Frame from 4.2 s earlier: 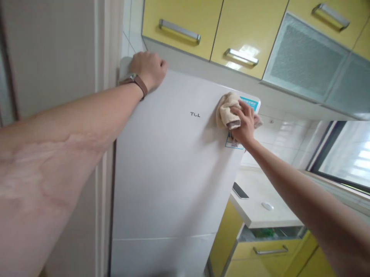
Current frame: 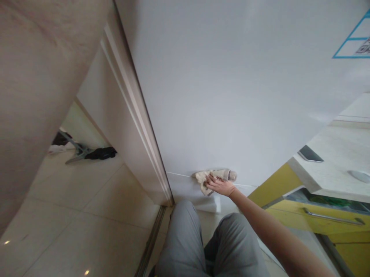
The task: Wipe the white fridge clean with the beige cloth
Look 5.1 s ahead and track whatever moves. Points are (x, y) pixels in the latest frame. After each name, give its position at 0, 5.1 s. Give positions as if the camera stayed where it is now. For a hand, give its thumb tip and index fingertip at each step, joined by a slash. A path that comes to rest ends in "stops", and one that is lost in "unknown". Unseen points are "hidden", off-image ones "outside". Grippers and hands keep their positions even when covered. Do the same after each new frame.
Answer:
beige patterned cloth: (212, 180) (187, 171)
right hand: (212, 185)/(205, 185) (186, 175)/(182, 173)

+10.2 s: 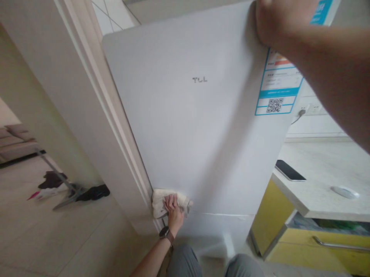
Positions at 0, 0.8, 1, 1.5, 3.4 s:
beige patterned cloth: (169, 204) (173, 197) (172, 174) (162, 61) (176, 37)
left hand: (180, 209)/(175, 195) (183, 192)/(174, 184) (186, 168)/(178, 158) (180, 39)/(161, 26) (205, 50)/(190, 7)
right hand: outside/(262, 9) outside/(255, 22) outside/(253, 24) outside/(252, 24) outside/(263, 11)

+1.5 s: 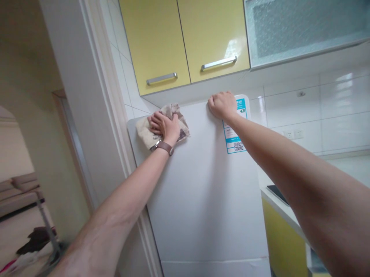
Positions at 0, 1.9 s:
beige patterned cloth: (162, 128) (169, 119)
left hand: (172, 116)/(161, 112) (186, 122)/(175, 105)

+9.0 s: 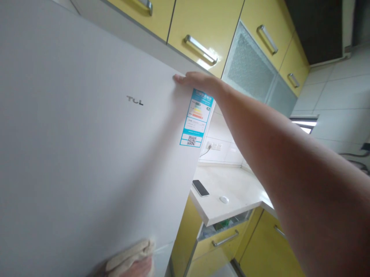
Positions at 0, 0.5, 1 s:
beige patterned cloth: hidden (38, 240) (33, 125)

